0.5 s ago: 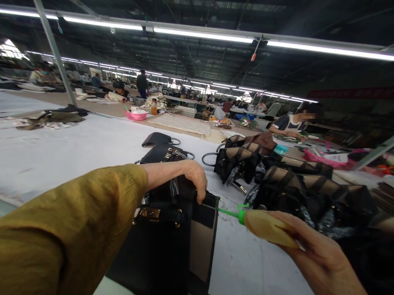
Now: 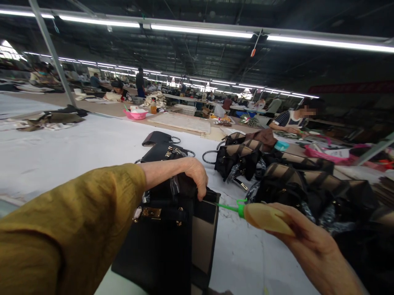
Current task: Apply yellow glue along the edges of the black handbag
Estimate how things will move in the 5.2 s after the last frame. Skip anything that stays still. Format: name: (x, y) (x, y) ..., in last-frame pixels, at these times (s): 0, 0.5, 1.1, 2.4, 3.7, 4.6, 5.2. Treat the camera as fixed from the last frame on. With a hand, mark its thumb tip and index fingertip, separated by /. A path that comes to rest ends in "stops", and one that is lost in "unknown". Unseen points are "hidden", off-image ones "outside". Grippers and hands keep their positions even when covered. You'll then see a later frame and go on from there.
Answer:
yellow glue bottle with green nozzle: (267, 218) (267, 223) (265, 251) (261, 249) (228, 219) (229, 232) (229, 236)
black handbag with tan side panel: (169, 236) (170, 233) (171, 233) (176, 205) (170, 211) (169, 228) (169, 230)
left hand: (202, 203)/(197, 198) (201, 201)/(197, 196) (200, 202)/(197, 197) (199, 182)/(200, 177) (191, 206)/(189, 198) (190, 229)/(188, 216) (190, 227)/(188, 217)
right hand: (271, 224)/(266, 209) (271, 230)/(265, 215) (272, 261)/(263, 241) (260, 252)/(255, 238) (229, 222)/(227, 215) (231, 239)/(226, 228) (229, 242)/(226, 231)

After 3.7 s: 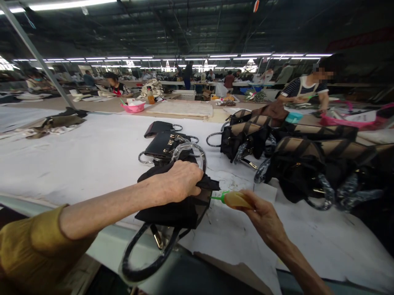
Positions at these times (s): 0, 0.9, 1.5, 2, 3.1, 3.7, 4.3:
yellow glue bottle with green nozzle: (237, 200) (239, 212) (240, 216) (241, 227) (250, 251) (251, 259) (251, 269)
black handbag with tan side panel: (176, 198) (177, 214) (178, 216) (178, 215) (179, 211) stops
left hand: (197, 191)/(194, 184) (198, 213)/(195, 201) (198, 211)/(195, 202) (197, 211)/(196, 201) (198, 207)/(195, 199) stops
right hand: (238, 203)/(236, 196) (241, 218)/(236, 208) (240, 222)/(236, 211) (243, 234)/(236, 221) (250, 248)/(245, 243) (250, 252)/(244, 252) (249, 262)/(245, 265)

